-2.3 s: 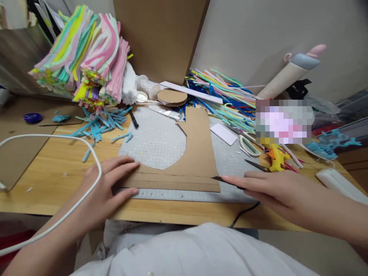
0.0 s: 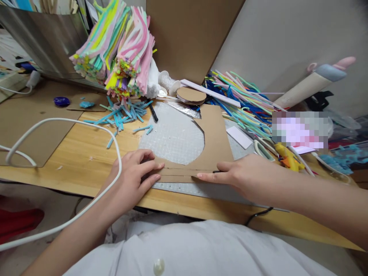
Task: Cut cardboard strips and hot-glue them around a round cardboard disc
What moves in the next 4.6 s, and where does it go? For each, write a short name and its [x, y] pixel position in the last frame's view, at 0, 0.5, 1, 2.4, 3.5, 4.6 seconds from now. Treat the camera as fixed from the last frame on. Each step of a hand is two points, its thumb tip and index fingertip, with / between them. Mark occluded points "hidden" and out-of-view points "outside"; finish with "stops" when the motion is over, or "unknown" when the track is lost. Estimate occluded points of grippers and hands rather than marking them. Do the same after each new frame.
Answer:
cardboard sheet with curved cutout: [215, 149] [215, 149] [215, 146] [213, 140] [212, 140] [223, 143]
black utility knife: [212, 174] hidden hidden [168, 173] hidden [265, 158]
left hand: [159, 172]/[163, 167] [159, 172]/[163, 167] [156, 175]/[160, 163] [155, 176]/[158, 166] [154, 179]/[159, 165] [195, 175]/[192, 176]

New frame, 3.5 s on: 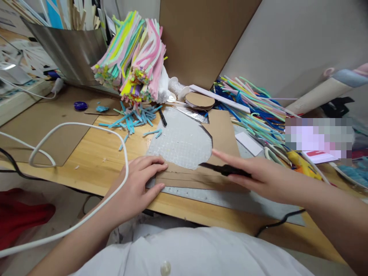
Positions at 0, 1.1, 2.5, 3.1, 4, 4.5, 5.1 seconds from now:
cardboard sheet with curved cutout: [222, 146] [233, 149] [232, 148] [230, 144] [231, 143] [230, 146] [240, 149]
narrow cardboard strip: hidden [268, 187] [249, 201] [239, 199] stops
left hand: [163, 182]/[168, 169] [203, 180]/[200, 181] [178, 188]/[172, 188] [193, 179]/[189, 175] [199, 181]/[193, 177] [220, 190]/[216, 179] [224, 179]/[224, 172]

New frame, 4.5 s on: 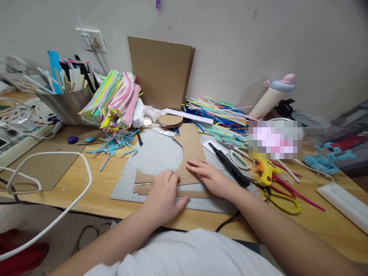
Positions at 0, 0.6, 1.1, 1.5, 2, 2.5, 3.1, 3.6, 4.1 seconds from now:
cardboard sheet with curved cutout: [191, 156] [195, 157] [196, 157] [197, 154] [216, 151] [224, 152] [232, 156] [236, 154] [260, 215]
narrow cardboard strip: hidden hidden hidden hidden hidden [174, 151] [175, 161] [177, 164] [181, 160]
left hand: [186, 196]/[181, 186] [183, 184]/[182, 178] [180, 171]/[186, 170] [198, 188]/[188, 186] [206, 172]/[206, 174] [209, 175]/[214, 193] [188, 156]/[187, 169] [184, 155]/[185, 170] [193, 161]/[189, 173]
right hand: [198, 172]/[186, 166] [204, 161]/[204, 146] [208, 160]/[208, 146] [211, 161]/[212, 139] [214, 163]/[206, 168] [213, 168]/[214, 192] [211, 172]/[208, 189] [212, 172]/[203, 189] [204, 162]/[196, 167]

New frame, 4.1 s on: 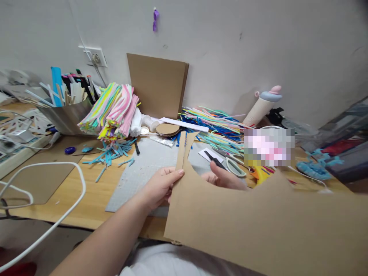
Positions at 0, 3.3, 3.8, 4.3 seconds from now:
cardboard sheet with curved cutout: [253, 226] hidden hidden [94, 94]
narrow cardboard strip: [178, 169] [169, 189] stops
right hand: [199, 172]/[191, 176] [263, 166]/[262, 171] [238, 166]/[237, 165] unknown

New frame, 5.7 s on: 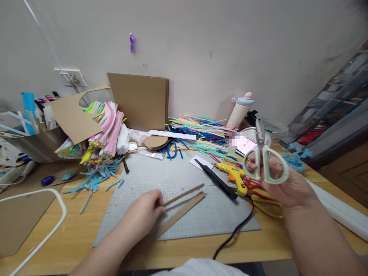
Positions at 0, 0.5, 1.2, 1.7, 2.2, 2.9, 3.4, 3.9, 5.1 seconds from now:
narrow cardboard strip: [168, 202] [173, 178] [148, 201] [136, 165] [154, 159] [159, 163] [162, 165] [161, 164] [162, 168]
white and pale green scissors: [263, 153] [209, 179] [197, 161] [184, 183] [196, 210] [194, 215] [193, 214] [191, 213] [190, 216]
left hand: [162, 208]/[160, 208] [174, 171]/[171, 177] [163, 186]/[154, 196] [175, 185]/[172, 180] [171, 179]/[168, 182] [174, 180]/[169, 185] [174, 180]/[169, 185] [175, 181]/[170, 185] [177, 184]/[171, 188]
right hand: [265, 159]/[255, 154] [210, 177]/[205, 185] [189, 162]/[192, 167] [177, 181]/[180, 186] [189, 224]/[201, 224] [186, 232]/[198, 234] [183, 231]/[195, 234] [184, 223]/[197, 236] [183, 225]/[196, 238]

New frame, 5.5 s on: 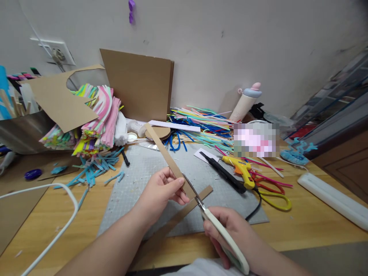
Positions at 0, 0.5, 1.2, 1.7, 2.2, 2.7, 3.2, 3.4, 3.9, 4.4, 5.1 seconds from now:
narrow cardboard strip: [169, 160] [169, 160] [169, 160] [169, 159] [179, 171] [164, 160] [178, 182] [184, 187] [185, 190] [186, 191] [183, 188]
white and pale green scissors: [209, 214] [217, 208] [210, 214] [218, 201] [216, 201] [224, 193] [220, 204] [214, 218] stops
left hand: [191, 178]/[182, 183] [190, 178]/[183, 182] [189, 177]/[182, 182] [189, 177]/[184, 182] [190, 181]/[190, 181] [162, 166]/[165, 163] [175, 166]/[168, 170] [181, 172]/[176, 171] [185, 174]/[180, 174] [185, 175]/[179, 175] [179, 170]/[174, 169]
right hand: [198, 221]/[211, 235] [207, 209]/[209, 221] [197, 226]/[214, 235] [211, 196]/[210, 215] [198, 206]/[204, 208] [220, 190]/[211, 203] [215, 209]/[210, 217] [208, 222]/[209, 237] [210, 221]/[204, 239] [206, 220]/[201, 238] [210, 223]/[209, 234]

